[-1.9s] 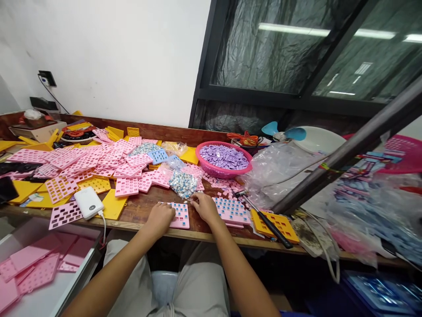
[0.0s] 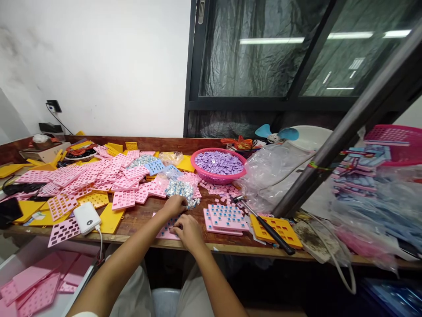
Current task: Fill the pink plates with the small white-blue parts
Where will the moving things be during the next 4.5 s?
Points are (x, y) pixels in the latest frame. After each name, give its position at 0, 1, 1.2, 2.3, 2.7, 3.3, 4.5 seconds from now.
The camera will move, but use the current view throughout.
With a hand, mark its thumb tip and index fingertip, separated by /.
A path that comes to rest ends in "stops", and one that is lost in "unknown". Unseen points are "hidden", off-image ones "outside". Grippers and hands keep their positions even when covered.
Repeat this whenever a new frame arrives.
pink plate filled with white-blue parts: (167, 227) (167, 225) (168, 225) (165, 225) (170, 227) (232, 216) (223, 213)
clear bag of small white-blue parts: (181, 191) (181, 191) (181, 191) (181, 191) (181, 191) (181, 191) (171, 186)
left hand: (186, 208)/(188, 206) (170, 229)/(175, 230) (169, 228)/(174, 230) (165, 237)/(166, 219) (166, 240)/(168, 211) (233, 231)/(224, 203) (168, 190)/(172, 186)
right hand: (172, 226)/(174, 230) (174, 241)/(174, 227) (173, 242)/(174, 227) (163, 246)/(172, 216) (176, 248)/(183, 216) (246, 231)/(250, 218) (179, 201)/(189, 191)

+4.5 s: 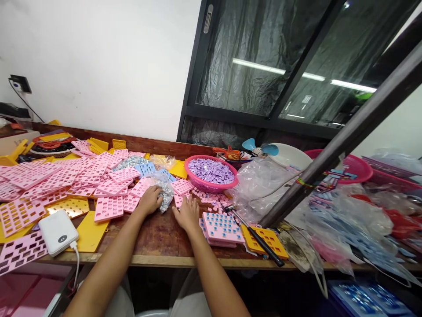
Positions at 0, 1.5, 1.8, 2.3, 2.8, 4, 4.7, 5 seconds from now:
pink plate with square holes: (187, 202) (179, 197) (181, 195) (186, 187) (159, 236) (159, 234) (160, 239) (160, 238)
left hand: (161, 196)/(165, 192) (167, 210)/(169, 200) (168, 211)/(173, 200) (171, 206)/(173, 203) (167, 196)/(171, 194) (153, 205)/(157, 208) (147, 220)/(153, 221) (147, 222)/(150, 221)
right hand: (173, 210)/(183, 198) (181, 201)/(188, 197) (184, 199)/(191, 193) (197, 192)/(202, 185) (181, 219)/(177, 213) (156, 219)/(153, 216) (151, 222)/(150, 222) (151, 222)/(151, 223)

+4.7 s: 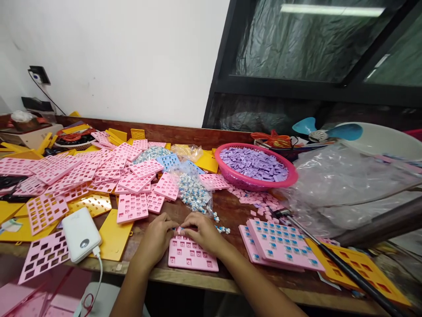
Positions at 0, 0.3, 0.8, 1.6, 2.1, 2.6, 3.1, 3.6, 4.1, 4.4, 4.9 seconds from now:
left hand: (176, 228)/(183, 229) (176, 230)/(179, 229) (178, 230)/(179, 230) (181, 232)/(179, 232) (197, 202)/(199, 194) (191, 198)/(197, 194) (187, 195)/(190, 192) (193, 208)/(200, 209) (191, 211)/(197, 210) (192, 210)/(198, 209) (190, 232)/(191, 229)
right hand: (180, 230)/(179, 229) (181, 230)/(180, 231) (211, 208)/(209, 204) (218, 208)/(214, 206) (207, 217)/(208, 212) (187, 236)/(188, 229) (184, 232)/(183, 228) (186, 230)/(183, 229) (215, 212)/(213, 207) (213, 207)/(212, 208) (200, 212)/(201, 219)

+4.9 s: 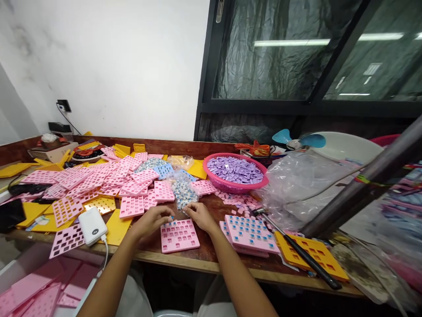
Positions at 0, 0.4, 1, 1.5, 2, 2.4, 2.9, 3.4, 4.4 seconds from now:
left hand: (173, 219)/(175, 218) (164, 230)/(167, 227) (166, 229)/(169, 230) (163, 227)/(164, 231) (163, 229)/(162, 232) (185, 209)/(187, 210) (175, 218)/(178, 215) (164, 229)/(168, 228) (166, 225)/(169, 227)
right hand: (184, 207)/(186, 214) (181, 220)/(179, 216) (180, 222)/(176, 223) (192, 208)/(187, 206) (189, 212)/(187, 211) (190, 211)/(189, 207) (186, 206)/(183, 205) (179, 220)/(176, 221) (194, 227)/(196, 223)

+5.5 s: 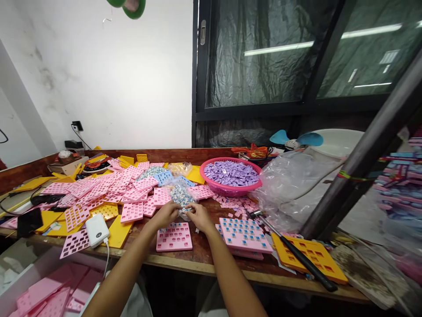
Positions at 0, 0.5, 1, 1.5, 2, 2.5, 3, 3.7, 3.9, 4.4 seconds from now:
left hand: (177, 211)/(183, 210) (159, 234)/(162, 232) (158, 234)/(162, 234) (158, 233)/(162, 234) (158, 232)/(163, 232) (158, 234)/(163, 235) (159, 234)/(162, 235) (169, 220)/(173, 218) (184, 214)/(189, 214) (179, 215)/(184, 211)
right hand: (186, 212)/(185, 208) (185, 222)/(183, 221) (184, 224)/(183, 226) (181, 232)/(179, 224) (164, 228)/(165, 228) (170, 230)/(173, 233) (170, 235)/(169, 235) (196, 220)/(191, 213) (198, 219)/(193, 217) (184, 221)/(183, 219)

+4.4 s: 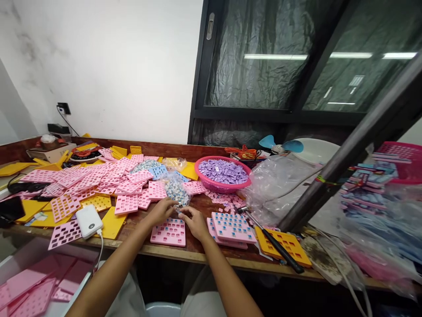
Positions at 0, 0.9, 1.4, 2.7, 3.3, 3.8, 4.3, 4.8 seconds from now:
left hand: (176, 208)/(180, 205) (163, 227)/(160, 224) (162, 232)/(161, 228) (167, 225)/(168, 225) (186, 215)/(187, 216) (166, 222)/(162, 224) (160, 226)/(165, 225) (158, 226)/(163, 224)
right hand: (181, 214)/(179, 212) (173, 229)/(178, 229) (175, 230)/(174, 227) (197, 223)/(195, 214) (194, 223)/(190, 220) (180, 226)/(180, 227) stops

